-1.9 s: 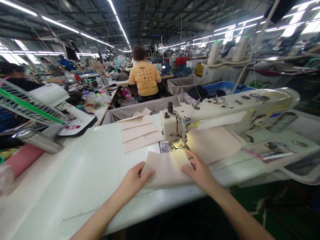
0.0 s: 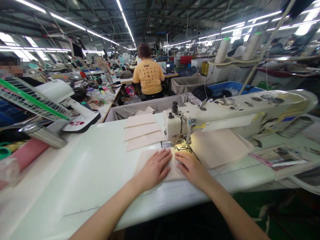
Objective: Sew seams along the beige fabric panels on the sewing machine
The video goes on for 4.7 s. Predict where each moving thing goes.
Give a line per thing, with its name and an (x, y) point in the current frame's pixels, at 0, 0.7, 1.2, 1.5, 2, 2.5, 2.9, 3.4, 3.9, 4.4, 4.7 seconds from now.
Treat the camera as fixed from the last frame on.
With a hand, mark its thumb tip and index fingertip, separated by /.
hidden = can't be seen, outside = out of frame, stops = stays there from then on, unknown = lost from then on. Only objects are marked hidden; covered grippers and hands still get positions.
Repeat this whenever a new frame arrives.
beige fabric panel: (159, 165) (155, 165) (154, 149) (152, 144) (148, 144) (142, 139) (166, 175) (163, 172) (158, 165) (157, 162) (155, 163)
left hand: (168, 168)/(173, 155) (172, 190)/(185, 180) (167, 163)/(176, 158) (165, 154)/(174, 150) (166, 152)/(168, 141) (149, 144)/(154, 138) (144, 166)/(153, 156) (149, 180)/(160, 165) (170, 167)/(175, 155) (169, 164)/(174, 152) (173, 183)/(184, 173)
right hand: (178, 163)/(172, 158) (187, 180)/(180, 176) (178, 159)/(175, 158) (176, 158)/(174, 155) (179, 163)/(177, 160) (178, 165)/(176, 162) (187, 156)/(182, 157) (171, 176)/(170, 162) (175, 169)/(172, 157) (174, 169)/(172, 157) (184, 182)/(179, 173)

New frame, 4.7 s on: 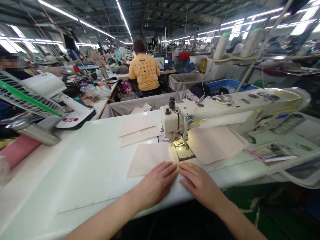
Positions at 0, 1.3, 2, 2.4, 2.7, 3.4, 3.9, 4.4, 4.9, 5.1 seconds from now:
beige fabric panel: (151, 160) (144, 141) (142, 139) (138, 131) stops
beige fabric panel: (215, 143) (215, 143) (217, 142) (208, 158) (187, 188) (166, 172) (165, 169) (165, 169) (160, 171) (155, 165)
left hand: (170, 180)/(180, 170) (164, 151)/(172, 145) (166, 153)/(163, 141) (168, 162)/(172, 150) (171, 198)/(184, 187) (150, 168)/(148, 173) (148, 169)/(147, 173) (148, 169)/(146, 173) (171, 169)/(176, 157) (169, 166)/(171, 153)
right hand: (180, 179)/(176, 170) (191, 148)/(193, 148) (192, 145)/(196, 151) (188, 160)/(192, 166) (165, 204)/(168, 207) (183, 166)/(182, 153) (180, 165)/(178, 162) (180, 164)/(178, 161) (181, 165)/(175, 164) (176, 161)/(171, 158)

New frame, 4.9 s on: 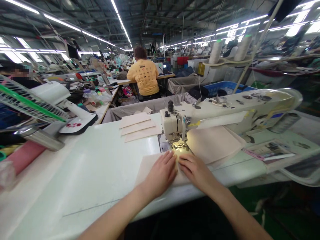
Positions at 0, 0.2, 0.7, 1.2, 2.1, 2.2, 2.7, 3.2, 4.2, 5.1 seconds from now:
beige fabric panel: (161, 170) (157, 165) (156, 163) (153, 163) (149, 142) (149, 142) (145, 144) (140, 142) (156, 169) (155, 161)
left hand: (172, 170)/(177, 158) (170, 167)/(172, 154) (170, 164)/(171, 152) (172, 178)/(180, 171) (165, 151)/(172, 146) (165, 150)/(171, 145) (162, 151)/(163, 142) (129, 135)/(125, 125) (170, 169)/(174, 156) (170, 165)/(174, 155)
right hand: (181, 166)/(176, 165) (177, 162)/(172, 159) (176, 159)/(171, 157) (184, 173)/(178, 170) (175, 154)/(174, 153) (176, 157)/(173, 155) (179, 165)/(175, 162) (179, 166)/(176, 165) (176, 165)/(172, 160) (177, 162)/(173, 160)

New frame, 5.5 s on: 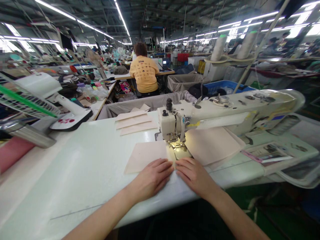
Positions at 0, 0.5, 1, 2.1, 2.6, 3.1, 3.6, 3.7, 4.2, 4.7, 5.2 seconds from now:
beige fabric panel: (149, 157) (146, 142) (142, 141) (138, 136) stops
beige fabric panel: (213, 145) (213, 145) (213, 145) (161, 201) (159, 168) (159, 167) (162, 168) (160, 168) (152, 167) (151, 164) (149, 163)
left hand: (169, 178)/(177, 171) (164, 155)/(170, 150) (164, 152)/(170, 147) (142, 208)/(155, 198) (146, 167)/(144, 170) (146, 167)/(144, 171) (144, 168)/(141, 163) (148, 163)/(150, 148) (167, 170)/(168, 154) (166, 168)/(168, 153) (166, 180)/(177, 172)
right hand: (177, 172)/(174, 170) (176, 154)/(174, 153) (189, 149)/(191, 147) (192, 223)/(172, 206) (179, 166)/(179, 151) (179, 164)/(176, 164) (179, 163)/(176, 165) (179, 164)/(177, 166) (173, 162)/(168, 158) (172, 161)/(167, 157) (179, 174)/(174, 172)

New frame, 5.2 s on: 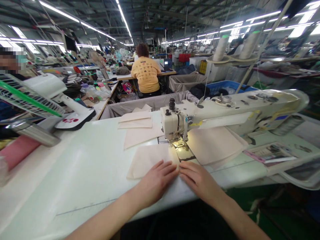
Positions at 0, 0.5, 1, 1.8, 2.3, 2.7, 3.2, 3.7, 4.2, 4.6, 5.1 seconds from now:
beige fabric panel: (151, 162) (149, 149) (146, 142) (149, 140) (161, 180) (160, 176) (155, 165) (153, 162) (151, 161) (149, 149) (146, 141)
left hand: (168, 178)/(179, 171) (168, 165)/(175, 158) (165, 151)/(171, 145) (148, 143)/(152, 142) (146, 171)/(158, 160) (151, 177)/(159, 161) (166, 165)/(171, 153) (165, 164)/(171, 152) (171, 185)/(182, 175) (168, 166)/(176, 160) (164, 151)/(171, 146)
right hand: (181, 173)/(176, 171) (175, 161)/(173, 160) (176, 159)/(173, 156) (178, 160)/(176, 158) (182, 154)/(178, 156) (165, 177)/(164, 164) (172, 163)/(168, 156) (172, 162)/(168, 155) (182, 181)/(176, 172) (175, 162)/(173, 161) (188, 149)/(188, 144)

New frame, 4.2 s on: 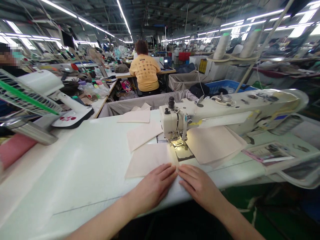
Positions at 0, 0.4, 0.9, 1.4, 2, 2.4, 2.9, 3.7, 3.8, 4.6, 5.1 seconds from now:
beige fabric panel: (150, 161) (148, 149) (145, 140) (144, 138) (138, 133) stops
beige fabric panel: (214, 143) (214, 143) (214, 143) (214, 143) (208, 157) (176, 192) (166, 166) (164, 166) (164, 167) (154, 162) (152, 160)
left hand: (170, 185)/(181, 174) (167, 165)/(175, 159) (163, 150)/(171, 145) (163, 151)/(165, 142) (171, 172)/(177, 152) (153, 205)/(164, 196) (146, 167)/(145, 177) (146, 164)/(144, 169) (146, 164)/(145, 168) (164, 163)/(169, 152) (164, 161)/(168, 150)
right hand: (181, 180)/(175, 172) (174, 162)/(172, 160) (187, 148)/(187, 143) (191, 146)/(192, 144) (186, 166)/(186, 172) outside/(173, 190) (182, 168)/(182, 154) (182, 161)/(179, 162) (182, 160)/(178, 162) (172, 161)/(167, 158) (171, 160)/(167, 156)

